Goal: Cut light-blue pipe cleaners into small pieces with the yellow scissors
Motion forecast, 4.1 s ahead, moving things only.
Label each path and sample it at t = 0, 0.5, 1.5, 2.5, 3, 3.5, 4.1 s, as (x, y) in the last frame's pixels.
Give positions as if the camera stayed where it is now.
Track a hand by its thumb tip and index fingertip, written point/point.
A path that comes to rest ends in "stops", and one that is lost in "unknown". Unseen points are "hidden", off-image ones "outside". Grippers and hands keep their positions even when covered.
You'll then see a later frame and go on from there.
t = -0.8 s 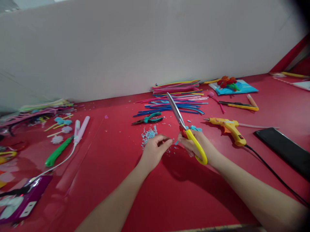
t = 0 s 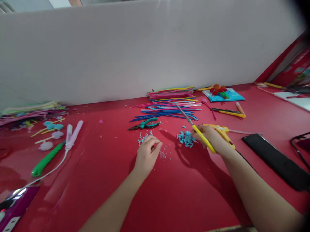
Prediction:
scissors with yellow and red handles: (195, 128) (196, 125) (190, 128) (171, 166) (168, 167) stops
pile of light-blue fuzz scraps: (144, 138) (141, 136) hidden (146, 130) (138, 129) stops
left hand: (160, 144)/(161, 147) (163, 145)/(160, 135) (160, 132)/(158, 120) (142, 136)/(150, 130) (143, 138)/(148, 136) (144, 139)/(148, 136) (141, 134)/(142, 128)
right hand: (194, 137)/(196, 140) (194, 132)/(195, 135) (194, 133)/(195, 135) (183, 171)/(179, 164) (177, 169)/(178, 163) (170, 111)/(169, 111) (173, 103)/(171, 103)

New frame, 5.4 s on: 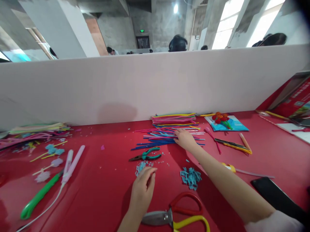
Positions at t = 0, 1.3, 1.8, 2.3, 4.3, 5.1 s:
dark blue pipe cleaner: hidden (164, 139) (160, 160) (168, 156) hidden hidden
small bunch of pink pipe cleaners: hidden hidden hidden (173, 133) (168, 125) (168, 122)
left hand: (154, 177)/(157, 171) (152, 175)/(155, 170) (152, 171)/(155, 165) (158, 168)/(161, 167) (156, 176)/(160, 172) (154, 175)/(158, 172)
right hand: (176, 139)/(176, 136) (168, 142)/(166, 141) (170, 153)/(167, 153) (176, 151)/(175, 150) (171, 132)/(171, 128) (174, 128)/(174, 125)

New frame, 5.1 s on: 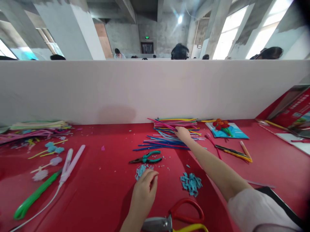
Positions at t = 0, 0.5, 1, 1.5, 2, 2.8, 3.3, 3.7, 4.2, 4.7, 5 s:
small bunch of pink pipe cleaners: (170, 126) (174, 136) (174, 128) (171, 130) hidden hidden hidden hidden hidden hidden hidden
bent yellow pipe cleaner: hidden hidden hidden hidden hidden (179, 146) (183, 140) (184, 143) (180, 147) stops
straight yellow pipe cleaner: hidden hidden hidden hidden hidden (189, 147) (189, 141) (188, 142) (181, 143) stops
right hand: (175, 133)/(176, 129) (179, 140)/(178, 138) (178, 131)/(179, 133) (177, 132)/(178, 132) unknown

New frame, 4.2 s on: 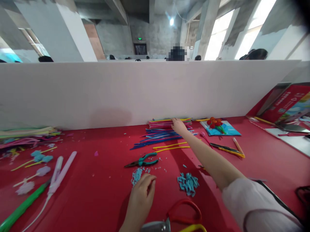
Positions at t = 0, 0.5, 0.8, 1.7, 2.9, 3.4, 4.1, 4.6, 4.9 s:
bent yellow pipe cleaner: (177, 148) (177, 148) (177, 148) (177, 148) (170, 133) (178, 139) (165, 161) stops
bundle of multicolored pipe cleaners: (170, 123) (172, 126) (171, 129) (169, 126) (174, 128) stops
left hand: (154, 183)/(157, 181) (153, 182)/(156, 180) (153, 181)/(156, 180) (152, 182)/(157, 181) (153, 182)/(155, 176) (159, 179)/(161, 178) (164, 168)/(164, 167) stops
right hand: (171, 126)/(171, 122) (172, 129)/(171, 125) (176, 130)/(172, 128) (173, 129)/(170, 125) (159, 173)/(159, 171) (163, 176)/(165, 176) (175, 169)/(171, 170) (170, 167)/(168, 171) (172, 166)/(170, 168)

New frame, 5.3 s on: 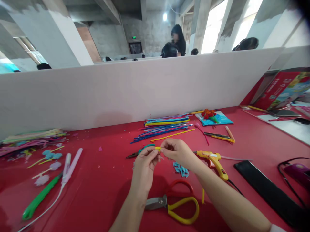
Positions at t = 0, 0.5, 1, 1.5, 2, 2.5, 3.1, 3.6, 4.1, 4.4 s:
bent yellow pipe cleaner: (159, 149) (160, 150) (150, 170) (161, 154) (167, 149) (171, 159) (173, 155) (166, 166) (166, 172) (167, 165)
left hand: (157, 152)/(156, 150) (159, 152)/(160, 153) (146, 167)/(146, 169) (156, 155)/(159, 162) (159, 153)/(164, 159) (163, 163)/(157, 173) (162, 160)/(162, 161) (163, 171)/(163, 171) (159, 182)/(157, 187) (160, 169)/(161, 172)
right hand: (164, 151)/(163, 153) (164, 152)/(164, 155) (158, 170)/(156, 174) (170, 154)/(166, 158) (176, 149)/(174, 153) (178, 159)/(179, 164) (177, 157)/(183, 162) (173, 166)/(175, 170) (181, 172)/(178, 176) (180, 164)/(182, 168)

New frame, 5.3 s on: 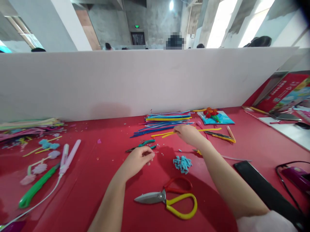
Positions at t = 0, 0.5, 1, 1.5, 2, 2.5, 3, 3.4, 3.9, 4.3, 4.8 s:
bent yellow pipe cleaner: (190, 131) (172, 131) stops
blue pipe cleaner: hidden hidden (153, 120) (174, 132) (172, 130) (165, 148) (172, 146) (173, 147) (180, 169) (176, 168) (191, 177)
left hand: (154, 155)/(154, 158) (150, 151)/(152, 155) (131, 137)/(128, 127) (153, 153)/(154, 155) (159, 155)/(158, 157) (158, 152)/(158, 151) (162, 150)/(161, 148) (164, 151)/(163, 151) (161, 146)/(159, 144) (162, 148)/(159, 145) (162, 156)/(166, 160)

